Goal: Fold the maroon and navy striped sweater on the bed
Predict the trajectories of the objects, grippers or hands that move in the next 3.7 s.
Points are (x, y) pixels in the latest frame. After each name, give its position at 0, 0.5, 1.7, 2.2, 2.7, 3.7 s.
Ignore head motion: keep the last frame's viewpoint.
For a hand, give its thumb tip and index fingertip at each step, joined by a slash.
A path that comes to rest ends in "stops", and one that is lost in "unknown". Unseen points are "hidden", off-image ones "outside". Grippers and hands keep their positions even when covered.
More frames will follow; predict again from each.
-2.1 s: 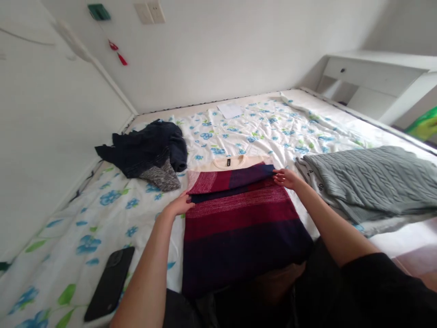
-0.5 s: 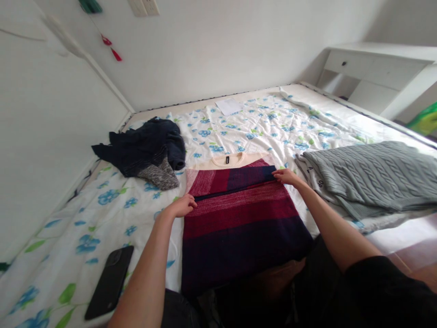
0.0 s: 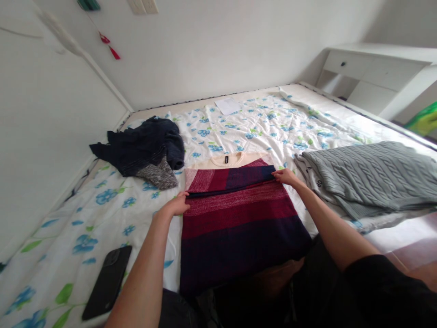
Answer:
right hand: (275, 177)/(272, 176) (274, 177)/(271, 176) (280, 177)/(276, 175) (269, 174)/(269, 167) (255, 184)/(259, 172) (254, 183)/(258, 171)

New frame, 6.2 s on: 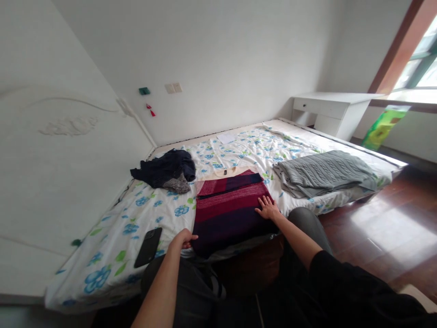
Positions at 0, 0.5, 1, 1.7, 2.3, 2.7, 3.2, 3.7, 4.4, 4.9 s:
left hand: (204, 234)/(194, 240) (205, 220)/(194, 227) unknown
right hand: (255, 208)/(259, 198) (259, 209)/(259, 198) (262, 191)/(263, 194) (258, 179)/(260, 178) stops

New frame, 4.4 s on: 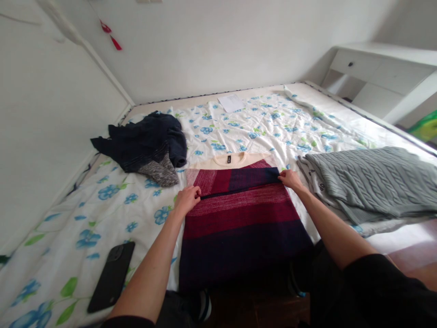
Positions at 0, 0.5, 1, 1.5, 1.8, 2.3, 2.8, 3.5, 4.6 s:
left hand: (198, 197)/(199, 197) (196, 197)/(198, 197) (198, 199)/(197, 196) (193, 196)/(192, 194) stops
right hand: (280, 177)/(279, 177) (278, 178)/(280, 177) (278, 183)/(278, 176) (276, 182)/(282, 183) (279, 175)/(283, 180) (279, 179)/(282, 182) (275, 177)/(279, 179) (276, 173)/(278, 176) (256, 169)/(260, 160)

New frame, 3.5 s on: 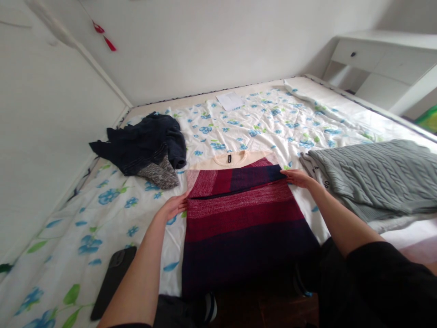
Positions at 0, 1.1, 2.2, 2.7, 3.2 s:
right hand: (278, 171)/(280, 175) (258, 168)/(261, 158) (257, 162)/(267, 154) (259, 157)/(268, 150) unknown

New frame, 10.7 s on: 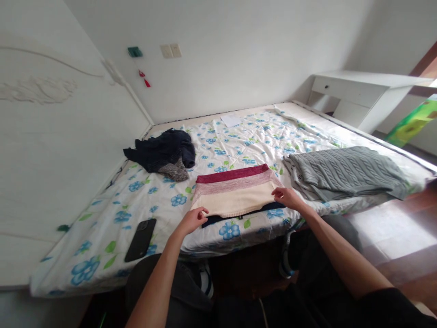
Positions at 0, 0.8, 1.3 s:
left hand: (206, 219)/(208, 215) (221, 214)/(222, 216) (214, 222)/(217, 217)
right hand: (276, 198)/(272, 195) (260, 207)/(256, 206) (269, 207)/(267, 206)

